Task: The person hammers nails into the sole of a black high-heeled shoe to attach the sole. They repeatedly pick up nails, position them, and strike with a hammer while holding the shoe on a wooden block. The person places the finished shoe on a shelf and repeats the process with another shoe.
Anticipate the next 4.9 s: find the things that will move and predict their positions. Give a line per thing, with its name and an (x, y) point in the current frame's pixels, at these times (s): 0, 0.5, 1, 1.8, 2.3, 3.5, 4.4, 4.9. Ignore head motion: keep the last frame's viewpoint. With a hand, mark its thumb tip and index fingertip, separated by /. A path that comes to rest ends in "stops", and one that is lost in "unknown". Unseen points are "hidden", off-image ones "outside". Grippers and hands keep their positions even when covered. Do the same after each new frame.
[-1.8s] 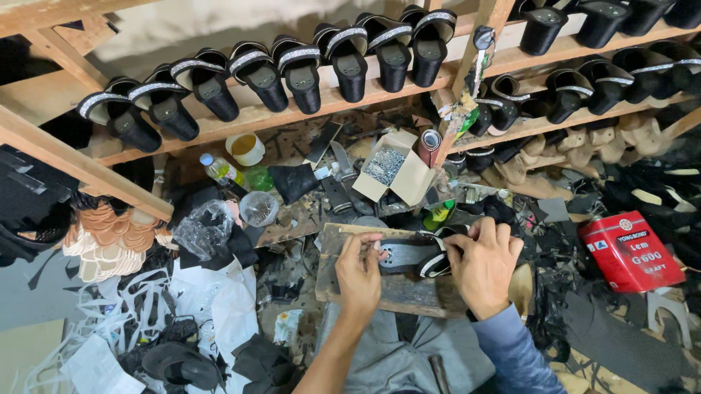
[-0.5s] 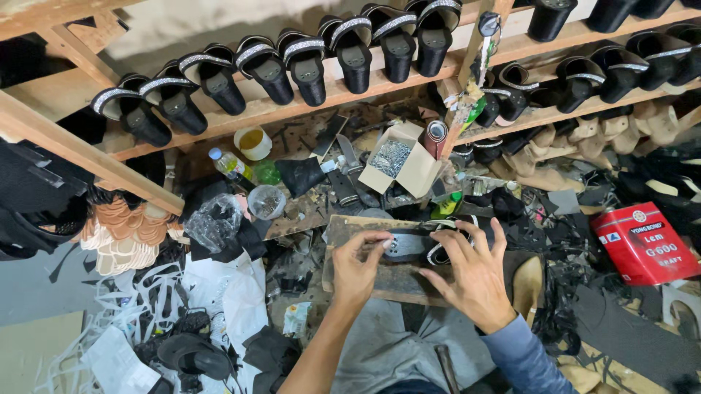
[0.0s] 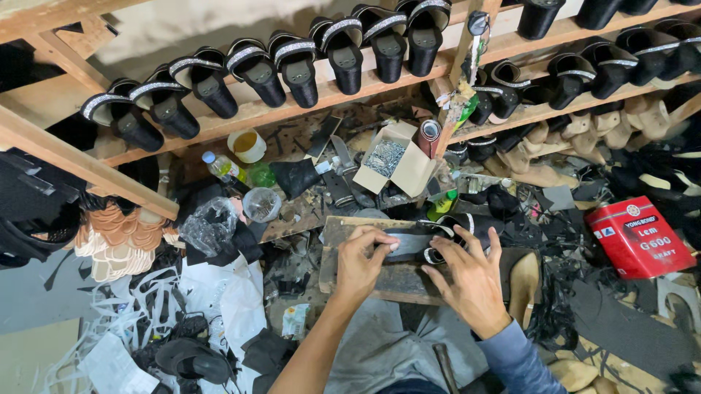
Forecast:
black high-heeled shoe with rhinestone strap: (429, 242) (429, 242) (441, 238) stops
cobbler's hammer with black handle: (445, 368) (445, 368) (445, 368) (471, 305) (436, 274) (450, 273) (531, 323) (570, 331)
left hand: (393, 245)/(392, 239) (393, 246)/(395, 240) (396, 252)/(393, 231) (393, 250)/(385, 219) (390, 252)/(386, 218) (409, 264)/(406, 221) (402, 262)/(402, 223) (402, 262)/(403, 223)
right hand: (426, 269)/(434, 243) (427, 267)/(433, 241) (476, 308)/(483, 288) (455, 332)/(468, 299) (429, 300)/(439, 281) (435, 296)/(441, 291) (505, 334)/(488, 302) (515, 338)/(486, 306)

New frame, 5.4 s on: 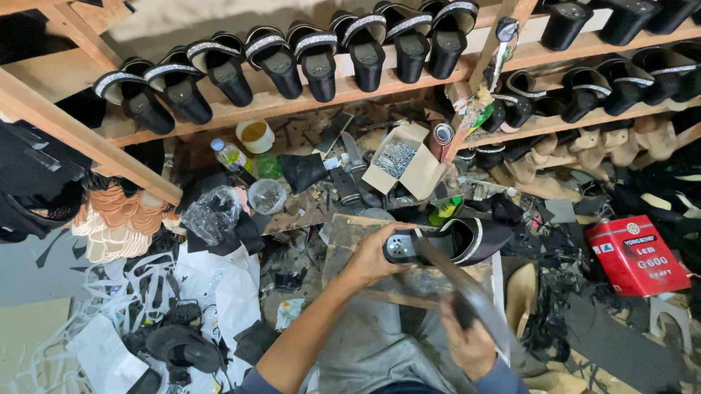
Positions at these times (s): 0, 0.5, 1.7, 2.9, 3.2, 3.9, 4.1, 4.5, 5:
cobbler's hammer with black handle: (464, 293) (455, 276) (454, 360) stops
small metal nail: hidden hidden hidden (384, 201) (387, 227) (406, 237) (408, 235) (402, 237) (377, 248)
left hand: (411, 270)/(413, 229) (411, 267)/(409, 222) (367, 185)/(374, 176) (376, 201)/(380, 194) (386, 228)/(388, 218) (406, 241)/(406, 230) (406, 244)/(408, 220) (403, 242)/(404, 215) (380, 247)/(377, 232)
right hand: (458, 318)/(462, 298) (442, 299)/(448, 289) (468, 308)/(465, 309) (426, 281)/(422, 265) (416, 260)/(413, 237) (424, 257)/(434, 229) (437, 275)/(454, 238) (509, 371)/(503, 354) (454, 263)/(451, 245)

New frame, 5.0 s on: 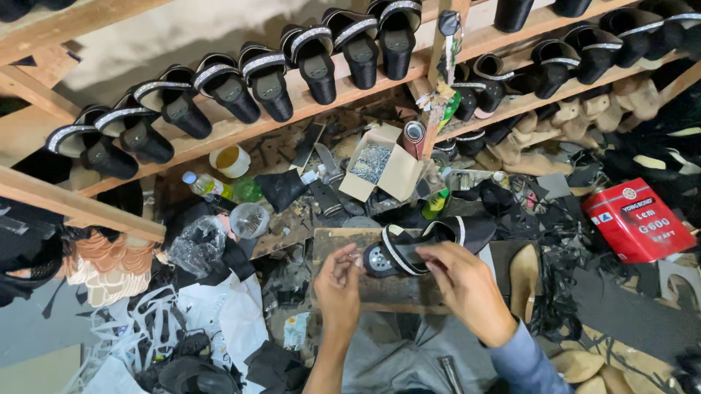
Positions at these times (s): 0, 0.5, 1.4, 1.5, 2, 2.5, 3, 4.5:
black high-heeled shoe with rhinestone strap: (427, 246) (402, 248) (413, 235) (418, 231) (418, 225) (421, 223) (416, 226) (430, 249)
left hand: (359, 260)/(354, 245) (358, 257)/(354, 243) (387, 313)/(396, 267) (397, 302)/(400, 273) (402, 289)/(399, 273) (397, 290)/(395, 281) (390, 290)/(391, 273) (353, 265)/(353, 257)
right hand: (430, 268)/(424, 251) (403, 247)/(400, 215) (414, 317)/(402, 275) (409, 314)/(410, 273) (419, 292)/(418, 277) (422, 295)/(417, 285) (416, 296)/(411, 278) (495, 353)/(479, 320)

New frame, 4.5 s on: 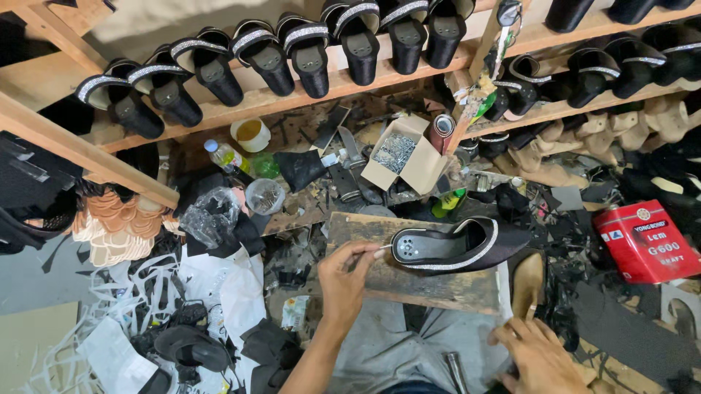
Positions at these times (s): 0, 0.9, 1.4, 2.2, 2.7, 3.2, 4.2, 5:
cobbler's hammer with black handle: (457, 373) (531, 308) (494, 282) (476, 270) (463, 269) (458, 270) (501, 284) (460, 271)
small metal nail: (383, 247) (421, 239) (420, 240) hidden hidden hidden hidden hidden
left hand: (376, 252)/(377, 244) (418, 240)/(422, 232) (417, 245)/(416, 221) (421, 273)/(392, 205) (415, 266)/(388, 208) stops
right hand: (502, 356)/(490, 321) (502, 335)/(506, 312) (471, 297)/(469, 296) (462, 290)/(458, 294) (479, 283)/(476, 284) (454, 287)/(458, 294) (472, 303)/(473, 291) (448, 294)/(449, 309)

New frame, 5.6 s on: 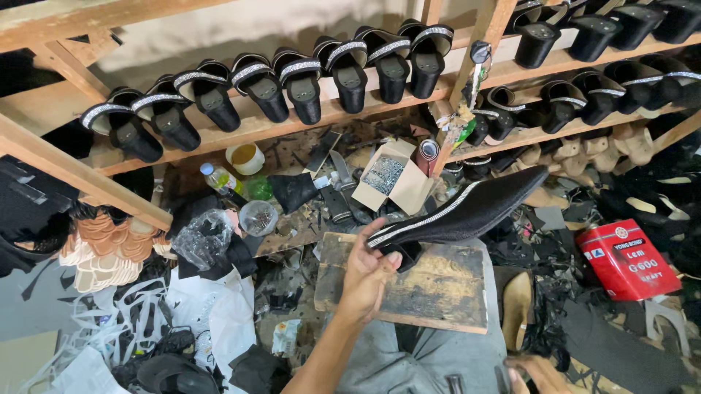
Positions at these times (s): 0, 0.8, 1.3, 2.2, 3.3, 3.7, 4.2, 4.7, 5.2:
black high-heeled shoe with rhinestone strap: (455, 219) (525, 215) (490, 243) (420, 243) (453, 246) (538, 222) (552, 105) (535, 107) (535, 105)
left hand: (400, 258)/(384, 221) (438, 273)/(436, 247) (443, 288)/(447, 279) (371, 218)/(438, 217) (446, 262)/(450, 234) (380, 243)/(377, 223) (367, 242)/(373, 234) (377, 239)/(381, 230) (373, 241)/(379, 233)
right hand: (512, 356)/(514, 351) (453, 289)/(484, 261) (471, 311)/(494, 272) (458, 340)/(486, 294) (459, 332)/(463, 298) (530, 282)/(536, 269) (550, 127)/(558, 124) (537, 107)/(538, 113) (560, 96)/(582, 97)

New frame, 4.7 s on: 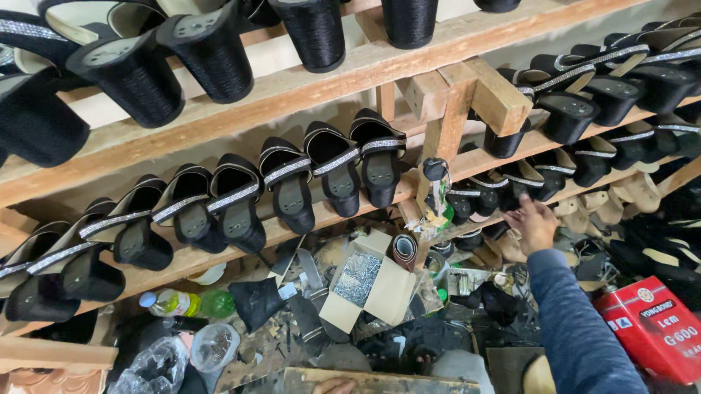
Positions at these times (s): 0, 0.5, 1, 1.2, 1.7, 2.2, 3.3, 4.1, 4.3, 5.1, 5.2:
black high-heeled shoe with rhinestone strap: (553, 172) (557, 171) (567, 186) (579, 209) (457, 362) outside outside outside outside outside outside
left hand: (356, 367)/(360, 356) (353, 366)/(359, 357) (353, 368)/(360, 360) (350, 374)/(358, 366) outside/(415, 388) outside outside outside outside outside outside
right hand: (524, 190)/(527, 192) (549, 174)/(575, 172) (556, 203)/(569, 209) (590, 245)/(591, 238) outside outside outside outside outside outside outside

